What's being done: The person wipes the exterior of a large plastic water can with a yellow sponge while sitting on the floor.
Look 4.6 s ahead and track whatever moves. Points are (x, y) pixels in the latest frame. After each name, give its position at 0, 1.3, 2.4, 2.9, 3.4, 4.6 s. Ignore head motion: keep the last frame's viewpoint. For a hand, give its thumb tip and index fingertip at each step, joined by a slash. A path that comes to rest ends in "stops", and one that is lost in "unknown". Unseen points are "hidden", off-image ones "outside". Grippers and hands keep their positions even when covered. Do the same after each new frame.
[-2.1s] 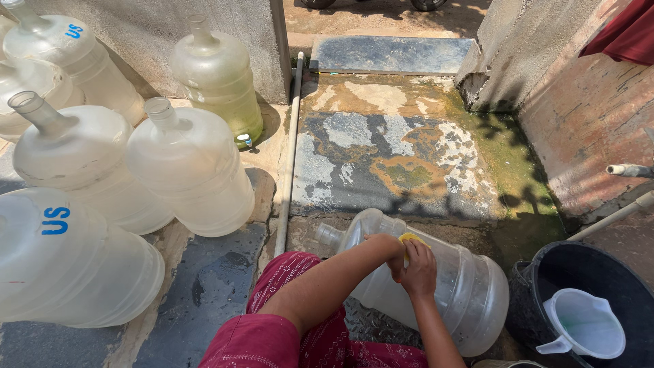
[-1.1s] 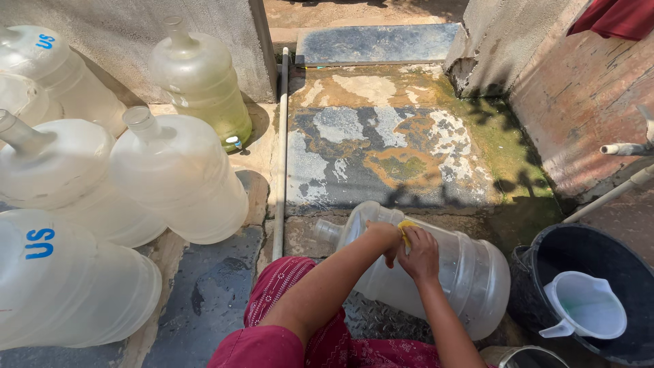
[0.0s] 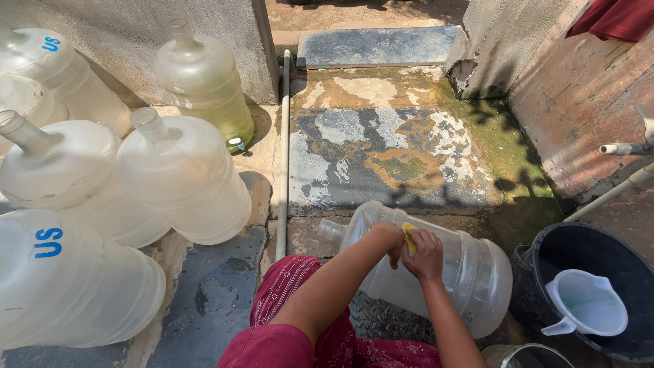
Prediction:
left hand: (394, 270)/(394, 248) (396, 270)/(399, 242) (390, 268)/(404, 240) (391, 269)/(409, 237) (393, 269)/(406, 243) (393, 270)/(406, 245)
right hand: (407, 241)/(407, 232) (408, 236)/(411, 227) (365, 165)/(394, 107) (326, 200)/(351, 96) (412, 110)/(444, 98) (372, 62)/outside

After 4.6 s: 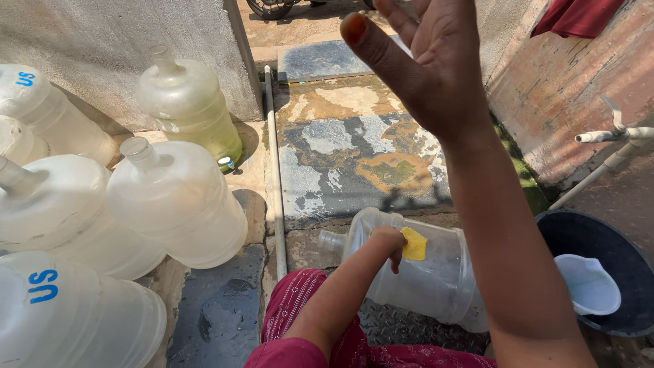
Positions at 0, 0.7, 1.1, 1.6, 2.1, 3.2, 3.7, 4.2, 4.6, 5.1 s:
yellow sponge: (413, 244) (411, 250) (413, 235) (441, 241) (444, 237) (453, 250) (467, 252) (471, 250) (471, 251) (467, 245)
left hand: (393, 273)/(403, 247) (394, 273)/(400, 248) (395, 272)/(406, 238) (391, 269)/(397, 236) (388, 271)/(396, 236) (376, 275)/(395, 239) (367, 286)/(391, 241) (369, 286)/(389, 238) stops
right hand: (356, 79)/outside (387, 220)/(389, 220) (412, 229)/(412, 232) (439, 243)/(444, 231) (431, 245)/(441, 233) (419, 264)/(436, 238) (447, 259)/(469, 239) (452, 258)/(470, 241) (452, 258)/(471, 241) (451, 253)/(466, 233)

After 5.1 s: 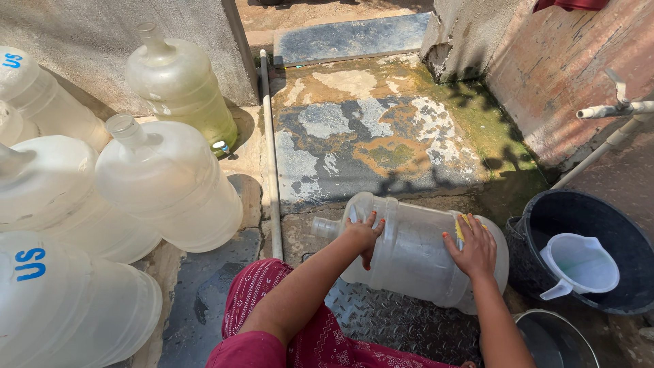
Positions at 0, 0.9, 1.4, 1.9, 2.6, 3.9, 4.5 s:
yellow sponge: (462, 227) (461, 225) (462, 225) (462, 224) (461, 224) (444, 226) (441, 227)
right hand: (445, 235)/(461, 216) (446, 232)/(459, 213) (446, 232)/(460, 214) (446, 234)/(459, 214) (442, 230)/(460, 212) (422, 230)/(438, 220) (429, 232)/(437, 221)

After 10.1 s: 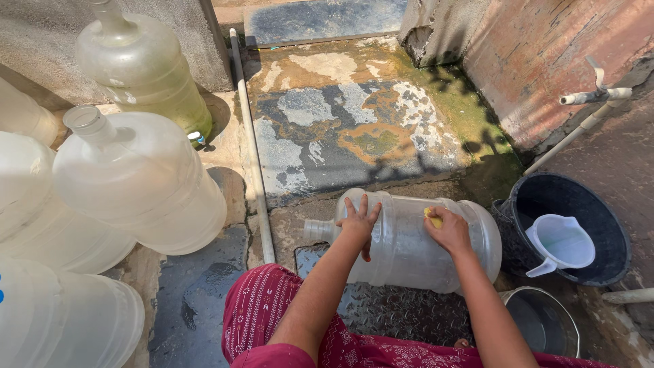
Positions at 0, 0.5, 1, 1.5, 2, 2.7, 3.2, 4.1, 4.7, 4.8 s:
yellow sponge: (433, 218) (433, 210) (393, 206) (388, 202) (387, 202) (386, 203) (386, 202) (388, 192) (373, 206) (372, 205)
left hand: (366, 262)/(379, 203) (364, 260)/(376, 201) (362, 259)/(370, 198) (364, 255)/(368, 195) (367, 252)/(354, 191) (367, 251)/(353, 191) (366, 252)/(353, 191) (372, 252)/(354, 189) (368, 246)/(346, 188) (367, 245)/(344, 189)
right hand: (427, 219)/(432, 212) (420, 221)/(422, 205) (378, 222)/(381, 203) (374, 219)/(374, 200) (375, 215)/(373, 200) (374, 215)/(373, 199) (374, 215)/(374, 199) (370, 199)/(383, 187) (365, 230)/(363, 207) (365, 231)/(363, 207)

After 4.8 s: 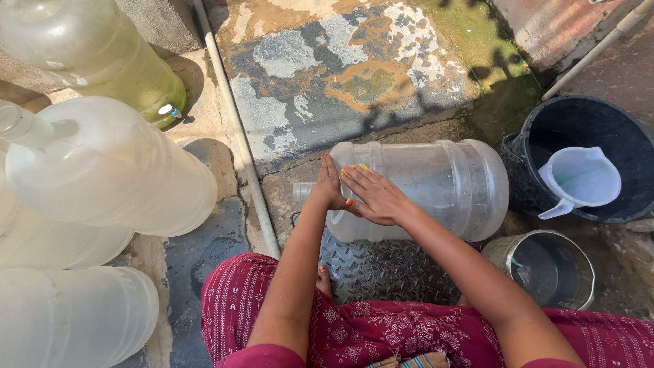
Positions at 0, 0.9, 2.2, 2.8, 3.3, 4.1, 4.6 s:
yellow sponge: (356, 170) (347, 176) (471, 163) (428, 164) (473, 169) (424, 160) (421, 162)
left hand: (358, 211)/(327, 153) (362, 194)/(337, 162) (366, 211)/(321, 169) (363, 223)/(355, 154) stops
right hand: (350, 200)/(347, 173) (332, 205)/(334, 180) (462, 172)/(473, 159) (405, 181)/(417, 156) (448, 183)/(467, 163) (416, 167)/(426, 159) (414, 169)/(424, 161)

